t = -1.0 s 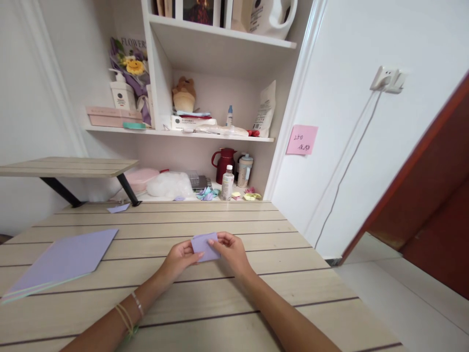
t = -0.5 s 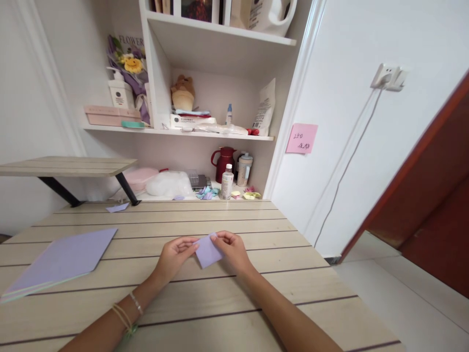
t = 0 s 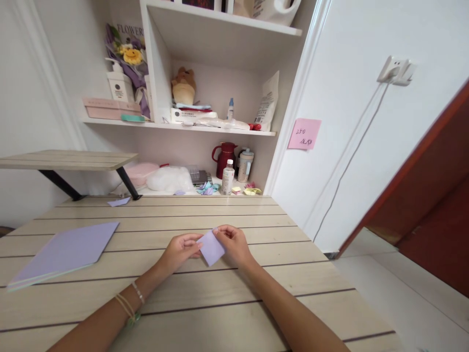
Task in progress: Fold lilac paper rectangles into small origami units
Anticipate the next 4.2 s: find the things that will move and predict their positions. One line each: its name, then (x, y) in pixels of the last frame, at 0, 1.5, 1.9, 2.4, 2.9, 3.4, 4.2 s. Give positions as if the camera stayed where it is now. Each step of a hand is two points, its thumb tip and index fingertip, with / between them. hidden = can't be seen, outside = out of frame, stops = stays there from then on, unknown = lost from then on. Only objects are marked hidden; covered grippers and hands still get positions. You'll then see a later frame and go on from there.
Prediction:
folded lilac paper: (211, 247) (200, 236) (206, 253) (203, 240) stops
left hand: (204, 247)/(205, 242) (192, 232)/(194, 234) (200, 248)/(199, 248) (199, 249)/(199, 237) stops
right hand: (215, 232)/(215, 235) (206, 246)/(207, 251) (209, 242)/(211, 226) (210, 246)/(206, 235) (213, 248)/(208, 238) (210, 255)/(206, 238) (208, 251)/(202, 241)

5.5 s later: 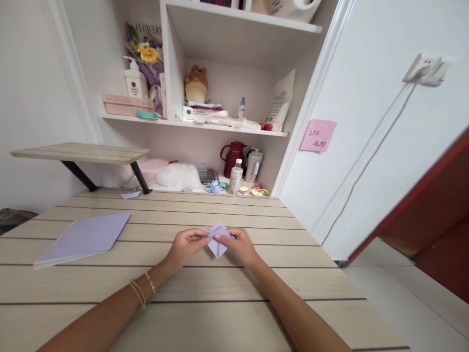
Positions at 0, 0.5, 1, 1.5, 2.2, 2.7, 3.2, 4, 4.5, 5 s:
right hand: (218, 238)/(218, 243) (219, 237)/(220, 239) (219, 240)/(220, 242) (219, 239)/(220, 240) (218, 239)/(224, 222) (218, 238)/(220, 226) (217, 239)/(220, 228) (217, 239)/(219, 227) (223, 231)/(218, 234) (214, 242)/(217, 228)

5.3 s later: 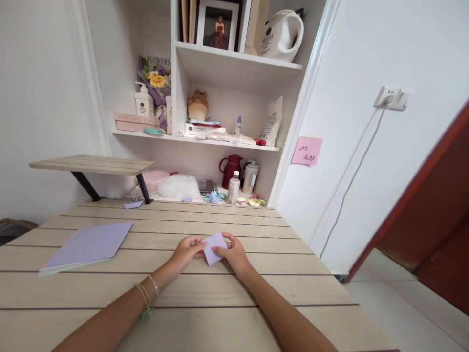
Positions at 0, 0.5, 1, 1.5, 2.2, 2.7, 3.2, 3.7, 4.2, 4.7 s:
folded lilac paper: (214, 247) (212, 231) (211, 241) (212, 243) (217, 240) (217, 242) (215, 249) stops
left hand: (209, 245)/(206, 247) (207, 243)/(205, 246) (206, 244)/(204, 235) (206, 249)/(205, 242) (210, 248)/(209, 248) (211, 250)/(209, 244) (212, 254)/(209, 255) (213, 258)/(212, 257) (215, 255)/(212, 250) (215, 257)/(212, 247)
right hand: (215, 250)/(219, 236) (219, 241)/(218, 243) (221, 245)/(218, 239) (218, 254)/(217, 242) (218, 243)/(219, 241) (217, 246)/(222, 233) (215, 248)/(215, 241) (214, 252)/(218, 241) (215, 249)/(215, 237) (213, 256)/(211, 245)

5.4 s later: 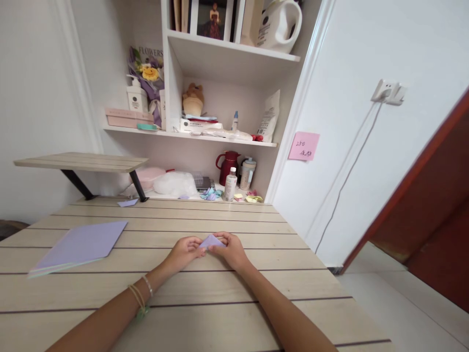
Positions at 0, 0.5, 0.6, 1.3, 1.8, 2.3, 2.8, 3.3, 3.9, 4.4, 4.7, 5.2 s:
folded lilac paper: (211, 242) (210, 242) (209, 241) (204, 243) (205, 246) (207, 243) (206, 244) (213, 240) (208, 243) (209, 248) (209, 256) (211, 254)
left hand: (208, 251)/(206, 248) (208, 253)/(208, 245) (208, 251)/(207, 239) (204, 244)/(205, 240) (204, 243)/(205, 237) (203, 244)/(198, 242) (207, 248)/(207, 245) (210, 249)/(210, 242) (201, 243)/(204, 238) (207, 249)/(205, 237) (207, 251)/(207, 250) (212, 257)/(208, 256)

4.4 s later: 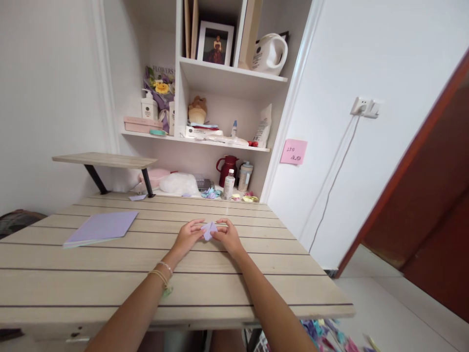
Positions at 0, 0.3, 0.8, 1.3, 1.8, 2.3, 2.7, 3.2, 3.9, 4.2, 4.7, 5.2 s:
left hand: (207, 230)/(205, 222) (207, 232)/(207, 232) (211, 237)/(208, 237) (204, 227)/(199, 225) (204, 228)/(206, 224) (203, 226)/(206, 228) (204, 227)/(205, 227) (206, 230)/(207, 224) (212, 241)/(212, 234) (211, 240)/(209, 238) (208, 234)/(207, 231) (209, 233)/(205, 232)

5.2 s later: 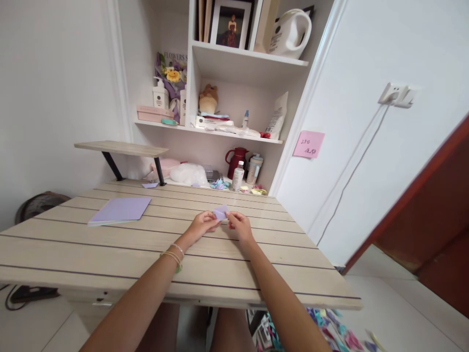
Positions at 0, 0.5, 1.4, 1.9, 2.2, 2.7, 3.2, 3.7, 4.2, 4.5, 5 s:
folded lilac paper: (221, 214) (220, 215) (218, 224) (220, 221) (223, 223) (221, 219) (220, 218) (220, 221) (221, 222) (220, 221) (218, 219)
left hand: (219, 221)/(215, 220) (217, 216)/(216, 216) (220, 222)/(217, 225) (222, 223)/(220, 225) (225, 224)/(224, 229) (221, 220)/(221, 220) (218, 218)/(219, 217) (218, 218)/(219, 219) stops
right hand: (228, 215)/(225, 217) (227, 216)/(224, 216) (223, 220)/(221, 217) (227, 215)/(223, 217) (227, 215)/(226, 224) (227, 214)/(221, 220) (224, 218)/(219, 216) (223, 223)/(222, 217) (224, 223)/(220, 218) (221, 224)/(220, 218) (219, 225)/(220, 224)

